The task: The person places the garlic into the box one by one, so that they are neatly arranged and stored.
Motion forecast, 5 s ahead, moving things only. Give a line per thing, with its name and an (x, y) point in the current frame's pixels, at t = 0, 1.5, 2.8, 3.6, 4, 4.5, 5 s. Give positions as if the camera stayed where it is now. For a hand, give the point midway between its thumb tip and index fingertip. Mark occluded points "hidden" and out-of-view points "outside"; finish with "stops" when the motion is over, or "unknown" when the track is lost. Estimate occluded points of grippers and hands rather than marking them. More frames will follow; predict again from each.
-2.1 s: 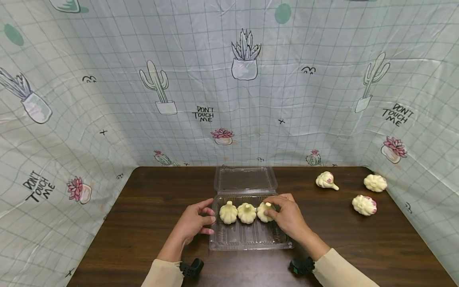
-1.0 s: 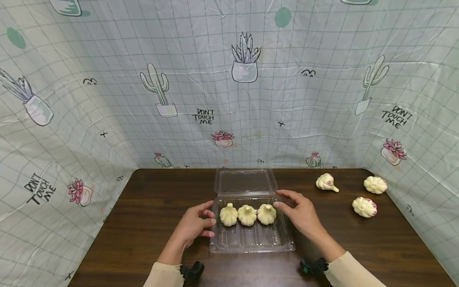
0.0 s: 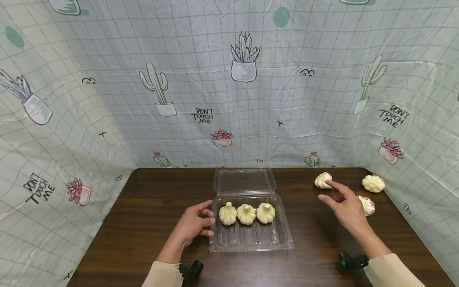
white garlic bulb: (323, 180) (317, 184) (298, 187) (287, 193) (287, 192) (285, 193) (277, 198)
right hand: (323, 187) (315, 180) (297, 185) (284, 192) (283, 193) (282, 192) (278, 195)

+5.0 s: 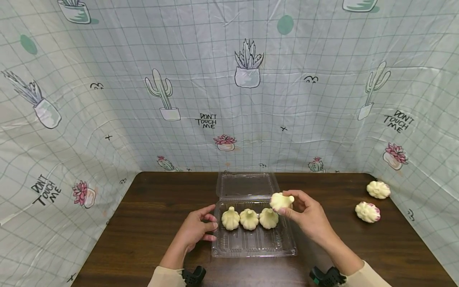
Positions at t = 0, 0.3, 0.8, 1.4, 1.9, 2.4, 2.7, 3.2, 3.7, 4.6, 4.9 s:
white garlic bulb: (280, 203) (274, 208) (262, 219) (243, 233) (236, 239) (233, 240) stops
right hand: (281, 200) (276, 204) (263, 215) (243, 228) (234, 234) (233, 236) (232, 236) (231, 236) (231, 234) (288, 191) (318, 189)

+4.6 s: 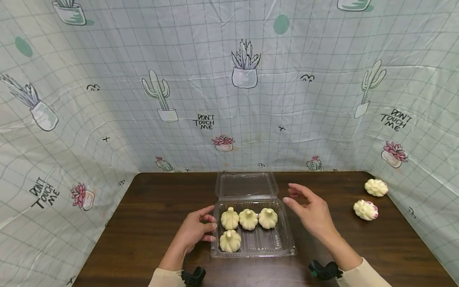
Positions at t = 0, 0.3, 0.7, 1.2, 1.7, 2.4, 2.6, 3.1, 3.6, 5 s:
garlic bulb with purple streaks: (366, 210) (366, 210) (366, 210) (366, 210) (367, 209) (359, 207) (352, 206) (342, 205) (332, 207) (310, 205)
right hand: (287, 191) (316, 188) (352, 193) (364, 206) (365, 208) (356, 207) (349, 206) (336, 204) (325, 205) (311, 200)

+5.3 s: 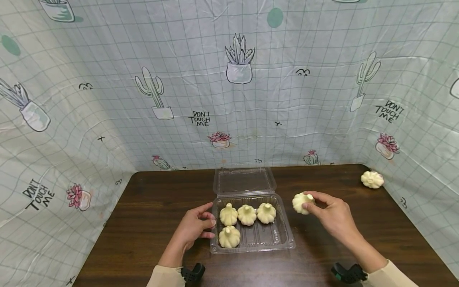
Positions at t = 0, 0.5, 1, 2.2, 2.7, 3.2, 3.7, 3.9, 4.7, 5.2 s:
garlic bulb with purple streaks: (303, 203) (291, 208) (270, 216) (251, 235) stops
right hand: (304, 197) (292, 201) (271, 209) (249, 228) (249, 230) (249, 231) (249, 230) (249, 229) (290, 189) (339, 174)

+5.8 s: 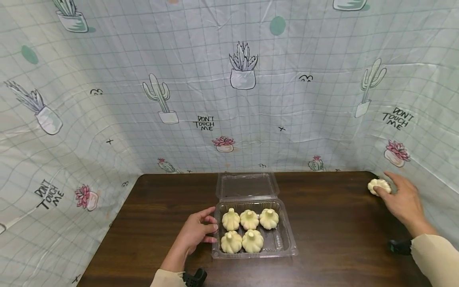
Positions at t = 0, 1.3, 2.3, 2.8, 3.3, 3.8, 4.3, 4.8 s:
white garlic bulb: (379, 187) (370, 187) (351, 183) (346, 184) (339, 188) (338, 191) (332, 191) (330, 188)
right hand: (379, 177) (370, 183) (351, 182) (346, 183) (340, 185) (337, 188) (328, 189) (330, 188)

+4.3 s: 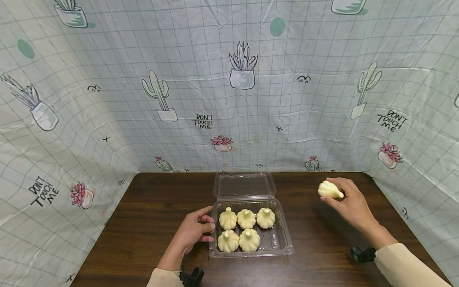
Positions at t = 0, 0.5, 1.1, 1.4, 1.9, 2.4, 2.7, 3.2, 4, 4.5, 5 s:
white garlic bulb: (329, 190) (328, 188) (323, 189) (319, 195) (313, 199) (307, 203) (301, 206) (289, 215) (271, 233) (269, 237) (269, 238)
right hand: (324, 189) (326, 188) (324, 188) (322, 188) (315, 192) (309, 196) (303, 200) (289, 211) (271, 226) (270, 231) (270, 232)

